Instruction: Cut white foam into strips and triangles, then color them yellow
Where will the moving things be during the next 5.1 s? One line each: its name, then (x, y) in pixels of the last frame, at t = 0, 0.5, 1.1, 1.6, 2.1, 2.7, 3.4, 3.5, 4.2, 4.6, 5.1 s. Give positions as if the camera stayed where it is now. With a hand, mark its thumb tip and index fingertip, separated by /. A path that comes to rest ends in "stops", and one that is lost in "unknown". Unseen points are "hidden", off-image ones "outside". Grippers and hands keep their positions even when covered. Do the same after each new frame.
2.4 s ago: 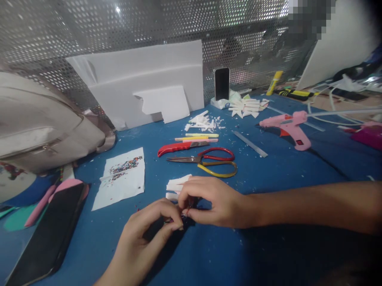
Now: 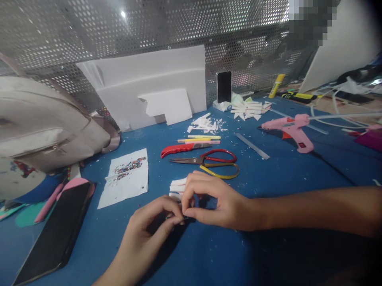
right hand: (187, 214)/(188, 215) (188, 220)/(188, 218) (189, 198)/(185, 201) (187, 221)/(189, 215) (188, 221)/(188, 217) (191, 217)/(191, 216) (193, 212)/(193, 215) (193, 213)/(194, 214) (194, 213)/(192, 213) (193, 214)/(190, 212) (193, 215)/(189, 215)

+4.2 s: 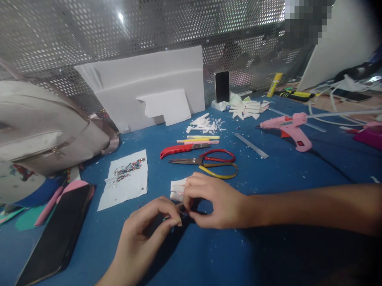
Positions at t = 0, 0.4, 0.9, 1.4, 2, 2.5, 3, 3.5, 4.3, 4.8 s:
right hand: (193, 213)/(192, 213) (192, 214)/(190, 213) (193, 216)/(188, 216) (187, 223)/(188, 217) (187, 218)/(187, 218) (187, 218)/(187, 218) (192, 209)/(185, 213) (191, 199)/(181, 199) (203, 207)/(202, 208) (190, 220)/(190, 214)

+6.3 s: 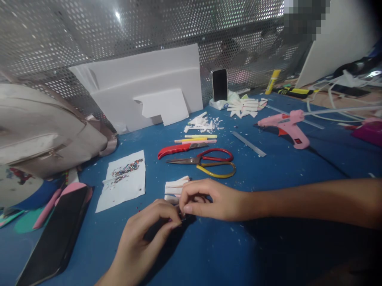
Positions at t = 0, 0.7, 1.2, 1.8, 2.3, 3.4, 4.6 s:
scissors with red and yellow handles: (205, 162) (205, 162) (205, 162) (205, 162) (205, 162) (205, 162) (223, 194)
white foam strip ornament with string: (174, 191) (174, 190) (174, 190) (175, 190) (176, 189) (176, 194) (173, 200)
left hand: (176, 222)/(178, 230) (175, 218)/(177, 214) (175, 216)/(178, 218) (174, 215)/(177, 221) (176, 217)/(179, 221) (168, 204)/(171, 210) (163, 198)/(168, 204)
right hand: (184, 213)/(185, 217) (186, 214)/(186, 214) (186, 213)/(185, 215) (185, 218)/(184, 220) (188, 214)/(187, 223) (223, 165)/(224, 163) (212, 207)/(227, 187)

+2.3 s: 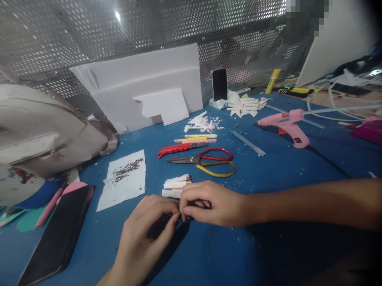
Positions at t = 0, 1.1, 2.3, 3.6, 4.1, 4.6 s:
scissors with red and yellow handles: (205, 162) (205, 162) (223, 192) (242, 186) (247, 200) (252, 206)
white foam strip ornament with string: (175, 188) (176, 193) (172, 199) (173, 195) (174, 204) (174, 193)
left hand: (176, 215)/(179, 219) (168, 202)/(171, 209) (163, 197)/(168, 202) (160, 195)/(162, 199) (151, 125)/(153, 129) (141, 129)/(149, 130)
right hand: (188, 213)/(187, 222) (222, 164)/(224, 162) (212, 205)/(226, 186) (238, 191)/(252, 183) (242, 191)/(244, 185) (203, 207)/(197, 189)

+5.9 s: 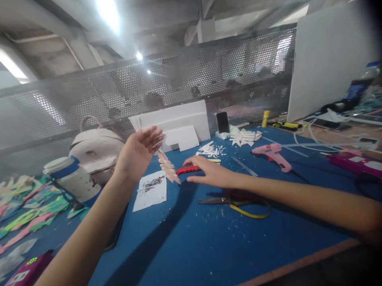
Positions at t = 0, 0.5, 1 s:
white foam strip ornament with string: (169, 168) (195, 177) (238, 132)
left hand: (142, 130)/(155, 129) (161, 150)/(167, 151) (175, 186)/(182, 185)
right hand: (188, 181)/(184, 168) (186, 166)/(185, 168) (227, 117)/(229, 122)

